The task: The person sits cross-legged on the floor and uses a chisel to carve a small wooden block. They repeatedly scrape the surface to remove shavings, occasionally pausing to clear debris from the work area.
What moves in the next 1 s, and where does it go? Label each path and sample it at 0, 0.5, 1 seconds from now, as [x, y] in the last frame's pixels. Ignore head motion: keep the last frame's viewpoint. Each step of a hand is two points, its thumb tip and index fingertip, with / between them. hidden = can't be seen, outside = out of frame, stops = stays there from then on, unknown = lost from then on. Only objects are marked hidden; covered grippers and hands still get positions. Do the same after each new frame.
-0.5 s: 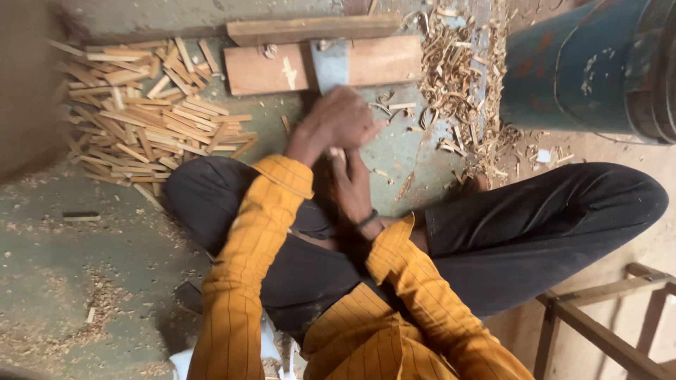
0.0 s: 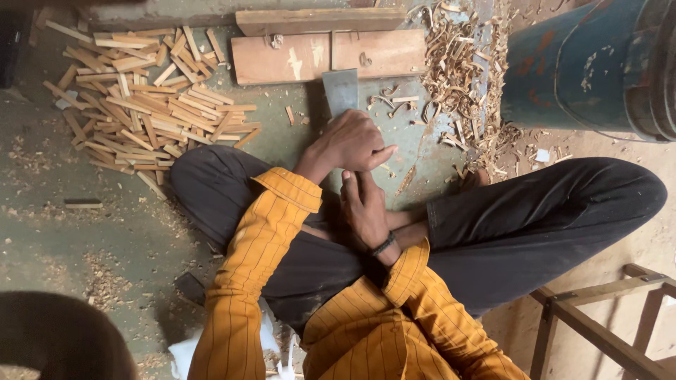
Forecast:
wide flat metal chisel: [342, 99] [338, 91] [333, 64]
left hand: [393, 149]/[362, 153] [384, 142]/[354, 147] [377, 116]/[348, 120]
right hand: [347, 172]/[345, 169] [342, 166]/[343, 159] [332, 141]/[334, 129]

